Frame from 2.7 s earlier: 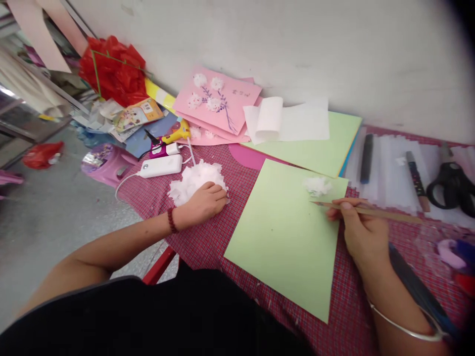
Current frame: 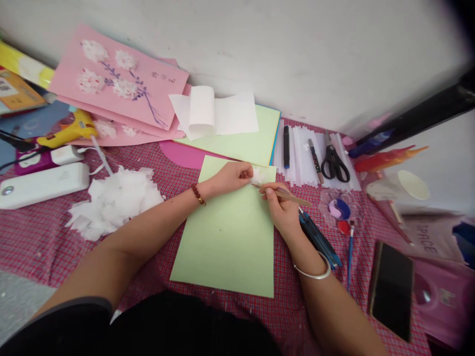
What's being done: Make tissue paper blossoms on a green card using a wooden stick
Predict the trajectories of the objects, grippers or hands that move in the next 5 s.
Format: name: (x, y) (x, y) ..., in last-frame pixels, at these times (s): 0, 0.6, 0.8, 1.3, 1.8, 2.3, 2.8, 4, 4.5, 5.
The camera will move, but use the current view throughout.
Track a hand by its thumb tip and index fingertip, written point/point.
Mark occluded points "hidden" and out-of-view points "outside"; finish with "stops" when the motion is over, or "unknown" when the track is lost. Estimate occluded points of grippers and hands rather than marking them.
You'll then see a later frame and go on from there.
wooden stick: (283, 195) (268, 203) (293, 195) (283, 200) (282, 200) (282, 200) (281, 198) (279, 199) (282, 197) (282, 192)
small white tissue piece: hidden hidden hidden hidden hidden hidden (144, 215) (233, 170) (237, 165) (245, 171)
left hand: (248, 181)/(250, 181) (242, 163)/(243, 162) (227, 123)/(228, 133) (156, 190)/(154, 193) (139, 215)/(142, 218) (146, 229)/(146, 231) (136, 216)/(138, 223) (238, 173)/(232, 170) (230, 169)/(229, 169) (239, 174)/(239, 176)
right hand: (268, 190)/(262, 190) (260, 196)/(253, 195) (280, 188)/(275, 190) (263, 197)/(260, 197) (261, 197)/(259, 198) (261, 197)/(259, 197) (261, 196)/(259, 197) (264, 196)/(258, 197) (268, 191)/(263, 192) (270, 186)/(264, 187)

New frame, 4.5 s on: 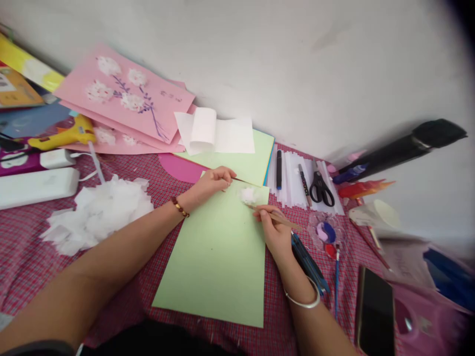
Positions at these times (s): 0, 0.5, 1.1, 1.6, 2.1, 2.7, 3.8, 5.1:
wooden stick: (275, 218) (275, 213) (272, 215) (273, 214) (272, 214) (275, 213) (256, 222) hidden
small white tissue piece: (234, 184) (241, 190) (241, 190) (241, 190) (243, 192) (250, 194) (249, 194) hidden
left hand: (227, 186)/(226, 187) (235, 193)/(235, 194) (237, 193)/(234, 193) (237, 193)/(235, 193) (237, 194)/(236, 194) (242, 197)/(244, 201) (242, 194)/(245, 194) (72, 266)/(84, 259)
right hand: (262, 211)/(257, 212) (264, 207)/(258, 206) (259, 209)/(254, 209) (262, 209)/(257, 208) (261, 208)/(256, 207) (264, 206)/(259, 206) (249, 219)/(242, 215) unknown

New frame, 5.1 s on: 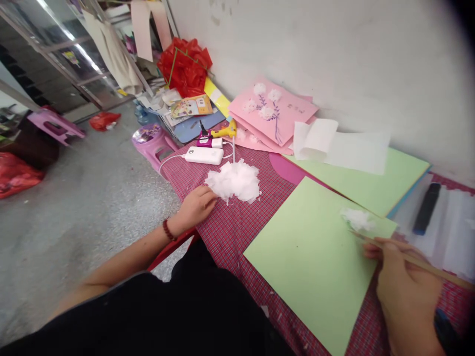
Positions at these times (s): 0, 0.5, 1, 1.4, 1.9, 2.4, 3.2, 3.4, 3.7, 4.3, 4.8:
wooden stick: hidden (416, 262) (424, 265) (421, 263) (419, 263) (419, 262) (422, 263) (421, 263) (418, 262) (420, 276) (451, 268)
small white tissue square: hidden hidden hidden hidden (267, 190) (284, 170) (279, 177) stops
small white tissue piece: hidden hidden hidden hidden hidden hidden (272, 192) (272, 186) (323, 202) (375, 234) (380, 193)
left hand: (214, 200)/(218, 200) (215, 180)/(221, 177) (236, 169)/(233, 171) (269, 185)/(267, 188) (267, 196)/(264, 192) (287, 171)/(282, 170) (262, 199)/(270, 198) (274, 187)/(270, 190) (323, 200)/(311, 198) (361, 239)/(376, 224) (370, 196)/(369, 198)

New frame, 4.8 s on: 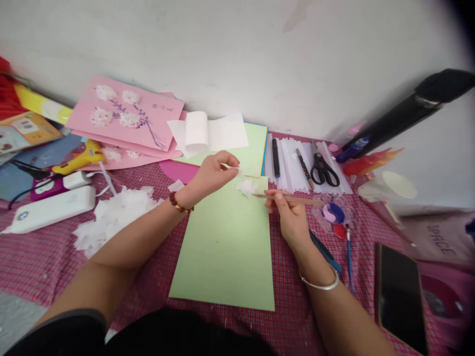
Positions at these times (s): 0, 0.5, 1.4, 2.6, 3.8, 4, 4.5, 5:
wooden stick: (288, 199) (280, 201) (280, 196) (258, 210) (277, 203) (279, 202) (272, 202) (269, 204)
small white tissue piece: (237, 170) (242, 183) (247, 187) (243, 186) hidden hidden hidden hidden
left hand: (236, 174)/(237, 175) (239, 179)/(236, 179) (241, 196)/(245, 201) (232, 180)/(232, 177) (236, 193)/(235, 196) (234, 192)/(235, 196) (236, 194)/(238, 195) (239, 201)/(241, 204)
right hand: (276, 194)/(266, 194) (266, 196)/(259, 199) (269, 191)/(262, 193) (252, 208)/(245, 205) (263, 198)/(257, 201) (265, 196)/(258, 201) (259, 199)/(254, 200) (258, 200)/(250, 200)

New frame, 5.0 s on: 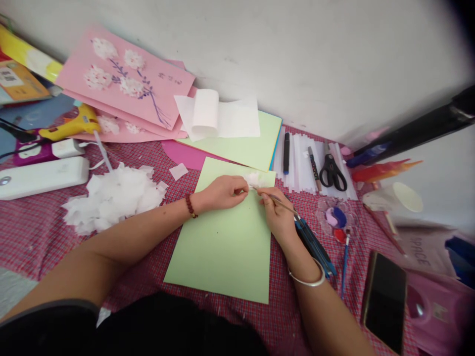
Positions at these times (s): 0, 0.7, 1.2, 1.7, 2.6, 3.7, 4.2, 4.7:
wooden stick: (275, 201) (291, 199) (293, 200) (284, 194) (299, 197) (296, 198) (293, 199) (292, 199)
small white tissue square: (178, 171) (178, 171) (178, 171) (179, 168) (258, 180) (255, 180) hidden hidden
left hand: (244, 193)/(245, 197) (246, 190)/(245, 193) (183, 146)/(177, 156) (178, 173)/(175, 176) (247, 186)/(245, 190) (242, 147)/(237, 157) (140, 182)/(137, 186) (159, 185)/(159, 183)
right hand: (264, 195)/(256, 194) (282, 192)/(272, 192) (278, 191)/(270, 195) (270, 188)/(263, 190) (287, 188)/(277, 189) (284, 190)/(275, 193) (274, 194)/(271, 195) unknown

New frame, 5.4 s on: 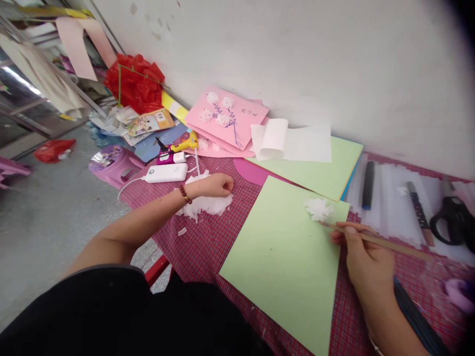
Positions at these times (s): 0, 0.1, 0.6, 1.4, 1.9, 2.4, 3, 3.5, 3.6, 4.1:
wooden stick: (377, 241) (376, 240) (378, 242) (360, 237) (363, 234) (375, 239) (367, 237) (371, 241) (364, 239) (348, 236)
small white tissue piece: hidden hidden (230, 198) (307, 205) (320, 206) (319, 205) (318, 205) (318, 206) (319, 206) (300, 199)
left hand: (226, 193)/(227, 193) (228, 187)/(228, 187) (229, 203)/(227, 203) (316, 200)/(309, 203) (304, 214)/(308, 216) (305, 208)/(306, 213) (302, 208)/(305, 213) (304, 207)/(306, 211) (304, 207)/(306, 212) (306, 199)/(307, 195)
right hand: (345, 226)/(339, 227) (344, 226)/(339, 227) (346, 225)/(338, 226) (341, 225)/(334, 224) (346, 221)/(338, 219) (356, 224)/(347, 223) (348, 223)/(339, 223) (353, 225)/(342, 224) (346, 225)/(337, 224) (333, 227)/(325, 224)

